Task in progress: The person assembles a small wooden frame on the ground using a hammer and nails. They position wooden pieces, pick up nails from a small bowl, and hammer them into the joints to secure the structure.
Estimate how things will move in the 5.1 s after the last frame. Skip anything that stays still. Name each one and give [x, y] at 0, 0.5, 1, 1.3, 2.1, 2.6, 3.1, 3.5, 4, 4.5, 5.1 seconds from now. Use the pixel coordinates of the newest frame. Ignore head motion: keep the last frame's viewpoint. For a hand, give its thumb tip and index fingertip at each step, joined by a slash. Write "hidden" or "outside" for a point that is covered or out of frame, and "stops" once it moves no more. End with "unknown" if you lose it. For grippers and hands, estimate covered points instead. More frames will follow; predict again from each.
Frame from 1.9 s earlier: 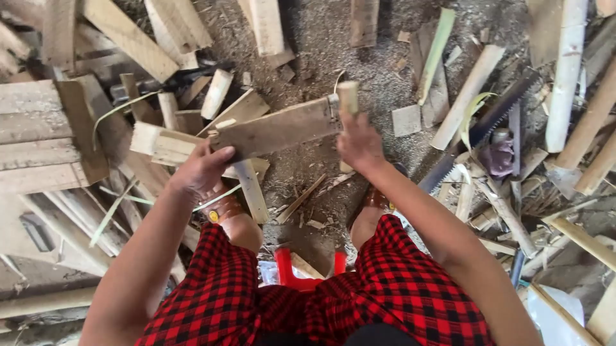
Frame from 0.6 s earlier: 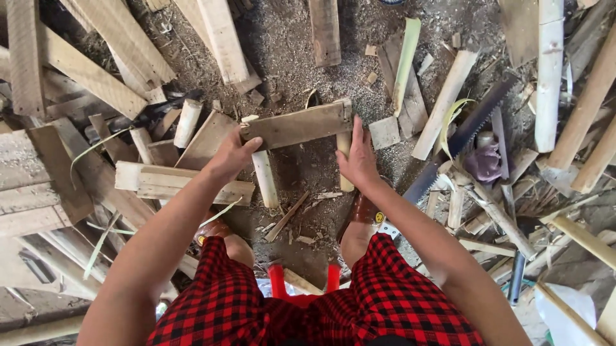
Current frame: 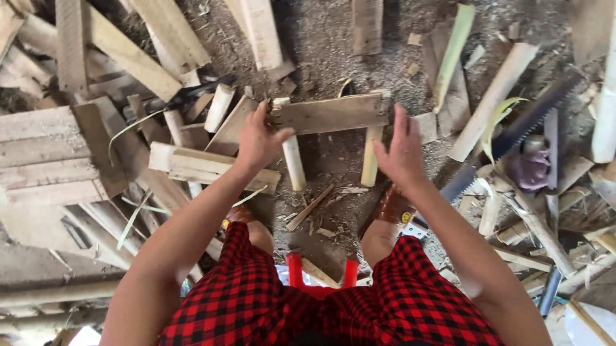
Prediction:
wooden frame with two round legs: [329, 114] [317, 117] [318, 114] [333, 114] [329, 111] [323, 113] [318, 112] [322, 116] [330, 119] stops
joined pale wooden slats: [214, 167] [214, 167] [214, 167] [214, 167] [214, 167] [214, 167] [214, 167] [214, 167] [214, 167] [214, 167] [169, 177]
left hand: [293, 132]/[265, 102] [291, 143]/[281, 99] [290, 143]/[278, 92] [289, 156]/[293, 117] [378, 132]/[379, 88] [378, 132]/[382, 87] [373, 130]/[379, 88] [384, 135]/[395, 79] [193, 214]/[195, 182] [232, 202]/[240, 177] [188, 181]/[195, 153]
right hand: [377, 144]/[397, 103] [340, 133]/[331, 98] [355, 122]/[356, 85] [390, 139]/[403, 110] [371, 150]/[388, 120] [373, 151]/[391, 123] [370, 151]/[386, 125] [381, 149]/[403, 120] [365, 206]/[365, 209] [361, 196]/[355, 189] [467, 76]/[463, 94]

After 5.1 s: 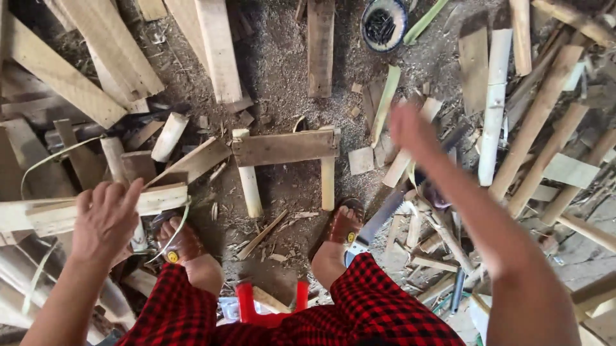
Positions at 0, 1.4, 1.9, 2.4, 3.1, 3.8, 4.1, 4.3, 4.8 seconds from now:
joined pale wooden slats: [101, 209] [116, 209] stops
small blue-rimmed bowl of nails: [383, 25] [384, 128] [390, 139] [390, 139] [368, 170] stops
pale green bark strip: [385, 104] [385, 104] [368, 103] [380, 98] [383, 94] [383, 94] [450, 74] [450, 70] [447, 55]
short weathered brown plank: [380, 120] [380, 120] [380, 120] [380, 120] [380, 120] [380, 120] [380, 120] [380, 120] [427, 111]
left hand: [126, 212]/[136, 180] [180, 239]/[180, 214] [193, 233]/[192, 212] [197, 234]/[197, 211] [198, 236]/[199, 215] [198, 237]/[199, 217] [196, 237]/[196, 218] [198, 236]/[200, 216] [209, 222]/[214, 199]
right hand: [399, 119]/[398, 134] [396, 128]/[391, 118] [369, 89]/[376, 77] [392, 74]/[388, 79] [386, 168]/[374, 157] [394, 104]/[382, 84] [447, 91]/[457, 63] [381, 120]/[401, 87] [434, 142]/[437, 149]

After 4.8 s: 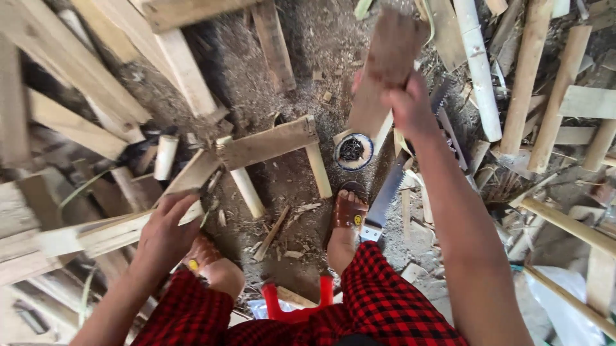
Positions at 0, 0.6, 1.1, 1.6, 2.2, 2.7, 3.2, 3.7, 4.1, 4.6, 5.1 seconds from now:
short weathered brown plank: [385, 72] [266, 187] [199, 171] [84, 173] [221, 209] [316, 193] [369, 201] [410, 187] stops
claw hammer with dark handle: hidden [518, 260] [518, 260] [515, 268] [485, 291] [512, 306] [444, 258] [468, 248] [450, 217] [464, 225] [464, 225]
left hand: [200, 218]/[199, 196] [274, 227]/[269, 223] [214, 217]/[199, 206] [98, 202]/[86, 226] [236, 250]/[202, 226] [319, 213]/[297, 194] [362, 220]/[350, 194] [396, 204]/[390, 180] [395, 202]/[394, 181] stops
right hand: [384, 96]/[386, 101] [346, 218]/[346, 197] [448, 271]/[442, 261] [504, 266]/[515, 246] [470, 299]/[477, 293] [491, 291]/[504, 305] [445, 263]/[429, 253] [460, 228]/[452, 238] [450, 200]/[447, 204] [473, 204]/[462, 199] [471, 205]/[460, 209]

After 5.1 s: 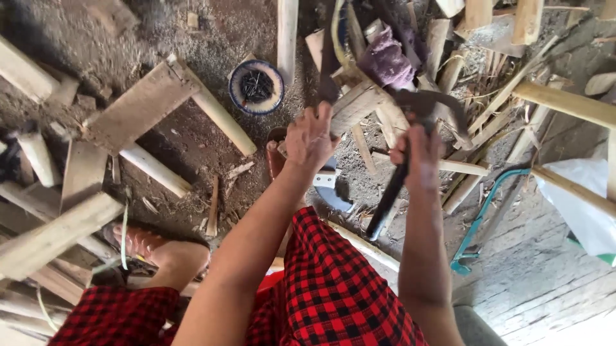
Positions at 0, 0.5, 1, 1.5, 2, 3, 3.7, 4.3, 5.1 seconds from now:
short weathered brown plank: [341, 115] [339, 113] [339, 114] [338, 114] [328, 124] [328, 125] [347, 115] [275, 153] [278, 168]
claw hammer with dark handle: [407, 154] [434, 151] [422, 144] [393, 145] [380, 151] [405, 158] [390, 131] [392, 166] [384, 179]
left hand: [337, 139]/[326, 111] [336, 138]/[323, 111] [334, 139]/[322, 110] [334, 138]/[324, 108] [323, 148]/[311, 122] [325, 153]/[309, 124] [363, 133]/[355, 110] [269, 162]/[296, 145] [276, 181]/[288, 163]
right hand: [417, 123]/[405, 132] [445, 132]/[432, 136] [413, 141]/[408, 140] [396, 116]/[393, 125] [385, 133]/[377, 131] [414, 138]/[402, 146] [384, 120]/[395, 115] [388, 146]/[389, 151] [377, 174]/[390, 167]

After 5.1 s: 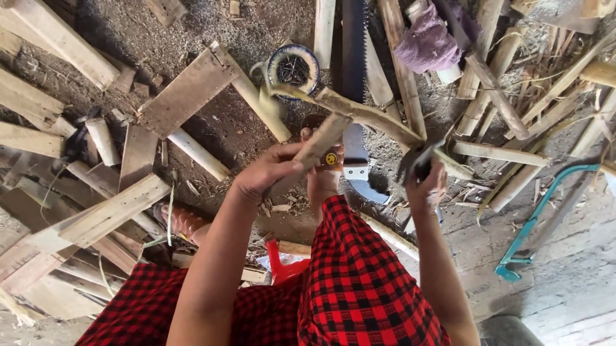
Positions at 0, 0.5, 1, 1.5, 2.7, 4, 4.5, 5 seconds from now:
short weathered brown plank: [310, 154] hidden hidden hidden hidden outside stops
claw hammer with dark handle: [421, 171] [431, 168] [419, 153] [470, 120] [439, 159] [439, 159] [435, 146] [432, 135]
right hand: [413, 166]/[428, 159] [427, 160]/[437, 159] [412, 146]/[426, 137] [457, 127]/[474, 113] [346, 159]/[346, 150] [430, 174]/[427, 163] [428, 156]/[434, 144] [428, 150]/[444, 137]

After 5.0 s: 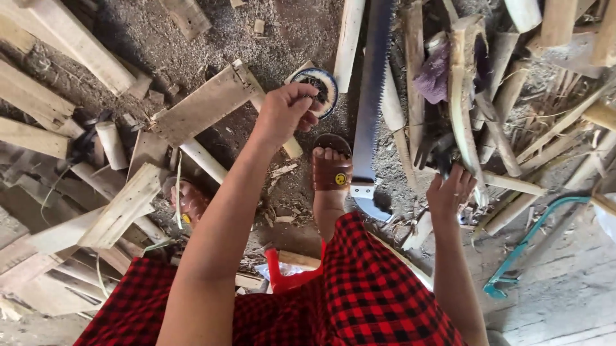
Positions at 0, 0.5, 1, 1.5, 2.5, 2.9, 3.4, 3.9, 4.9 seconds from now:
claw hammer with dark handle: [445, 168] [443, 167] [446, 168] [479, 221] [227, 187] [196, 174] [191, 166] [188, 158] [231, 167]
small metal nail: [317, 98] [313, 93] [310, 88] [235, 110] [105, 149] [115, 131] [122, 120] [130, 129] [138, 131]
left hand: [306, 99]/[313, 92] [302, 73]/[306, 80] [306, 88]/[309, 88] [205, 106]/[215, 107] [108, 150]/[107, 147] [119, 139]/[116, 134] [124, 132]/[122, 129] [133, 134]/[128, 131] [138, 130]/[136, 130]
right hand: [436, 176]/[452, 166] [435, 178]/[452, 167] [440, 176]/[452, 167] [466, 214]/[466, 215] [251, 173]/[245, 154] [219, 159]/[201, 140] [179, 146]/[142, 116] [181, 139]/[161, 113] [237, 175]/[248, 170]

